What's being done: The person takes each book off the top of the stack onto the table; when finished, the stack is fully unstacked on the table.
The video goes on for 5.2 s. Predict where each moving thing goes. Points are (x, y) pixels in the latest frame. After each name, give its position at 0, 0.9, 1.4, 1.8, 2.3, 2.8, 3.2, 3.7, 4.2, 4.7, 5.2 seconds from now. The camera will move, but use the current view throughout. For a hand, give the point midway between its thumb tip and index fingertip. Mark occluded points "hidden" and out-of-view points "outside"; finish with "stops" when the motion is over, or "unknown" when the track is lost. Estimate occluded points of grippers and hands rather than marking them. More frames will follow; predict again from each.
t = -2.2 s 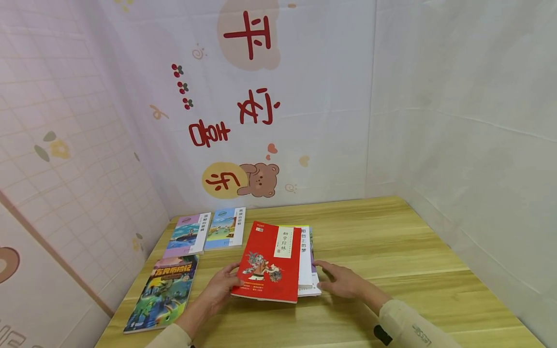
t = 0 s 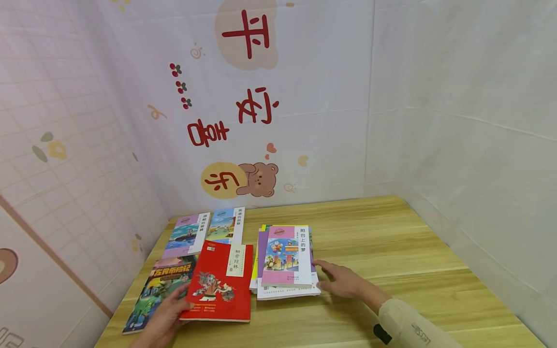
small pink and white book with colorful picture: (287, 255) (287, 255) (287, 255) (287, 255) (287, 255) (287, 256) (292, 254) (292, 253) (293, 252) (296, 248) (308, 234)
left hand: (188, 297) (195, 279) (215, 271) (240, 269) (257, 274) (260, 274) stops
right hand: (314, 276) (314, 275) (317, 272) (315, 265) (310, 267) (309, 267) (310, 268) (310, 270) (313, 265) (320, 253) (329, 239)

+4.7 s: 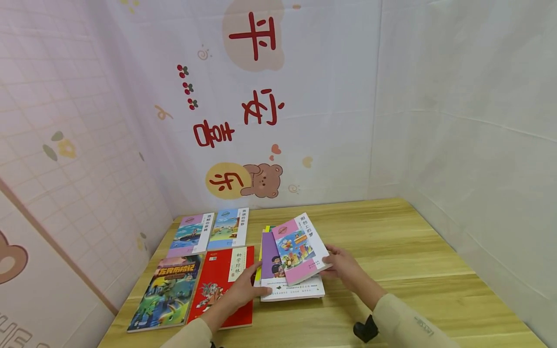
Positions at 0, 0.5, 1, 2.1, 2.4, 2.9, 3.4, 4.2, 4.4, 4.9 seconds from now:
small pink and white book with colorful picture: (301, 249) (312, 236) (329, 219) (328, 221) stops
purple book with white band: (277, 266) (277, 266) (277, 266) (277, 266) (277, 266) (277, 266) (277, 266) (277, 266) (289, 264) (292, 263)
right hand: (324, 255) (333, 241) (350, 223) (355, 219) (344, 222) (325, 243) (323, 258) (320, 276) stops

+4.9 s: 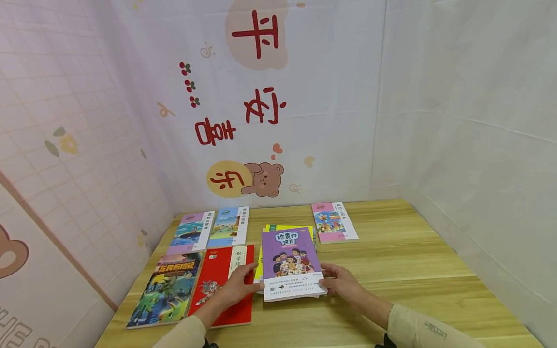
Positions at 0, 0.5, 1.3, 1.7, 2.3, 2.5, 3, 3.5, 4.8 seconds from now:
purple book with white band: (292, 262) (291, 261) (290, 260) (290, 258) (293, 254) (298, 251) (311, 240) (332, 228) (383, 221)
right hand: (320, 278) (317, 273) (317, 271) (317, 267) (319, 260) (323, 257) (337, 246) (357, 234) (412, 227)

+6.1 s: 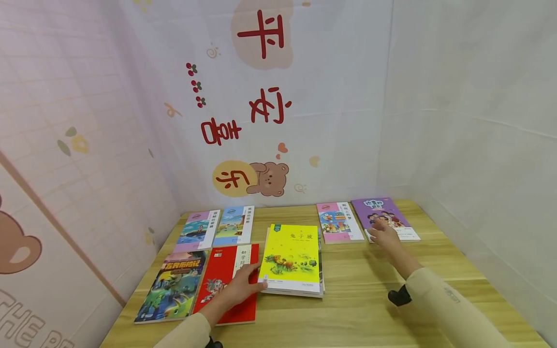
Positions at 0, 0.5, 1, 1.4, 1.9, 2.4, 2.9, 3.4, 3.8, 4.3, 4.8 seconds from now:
yellow book: (291, 258) (291, 258) (291, 258) (295, 258) (298, 258) (298, 256) (301, 256) (303, 257) (309, 259) (322, 258) (341, 256)
right hand: (374, 225) (337, 249) (324, 266) (323, 267) (322, 268) (323, 266) (326, 264) (328, 265) (335, 265) (349, 265) (371, 266)

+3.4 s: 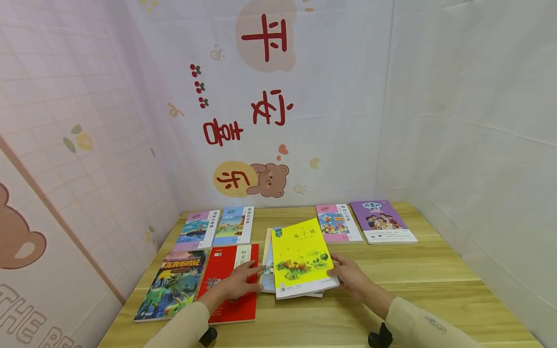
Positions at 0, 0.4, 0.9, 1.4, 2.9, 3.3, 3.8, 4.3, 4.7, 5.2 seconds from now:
yellow book: (303, 256) (308, 258) (322, 257) (340, 256) (361, 280) stops
right hand: (328, 265) (335, 265) (349, 265) (370, 266) (395, 292) (392, 281) (365, 268) (344, 263) (331, 263) (323, 265)

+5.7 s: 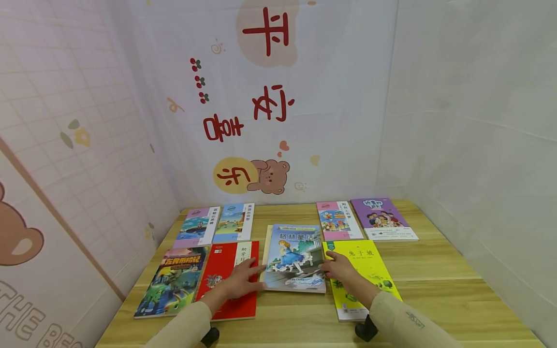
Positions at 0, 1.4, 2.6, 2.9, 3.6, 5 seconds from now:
blue fairy-tale book with girl on cover: (295, 257) (294, 253) (308, 252) (317, 248) (350, 248) hidden
right hand: (324, 263) (318, 254) (334, 252) (345, 250) (380, 251) unknown

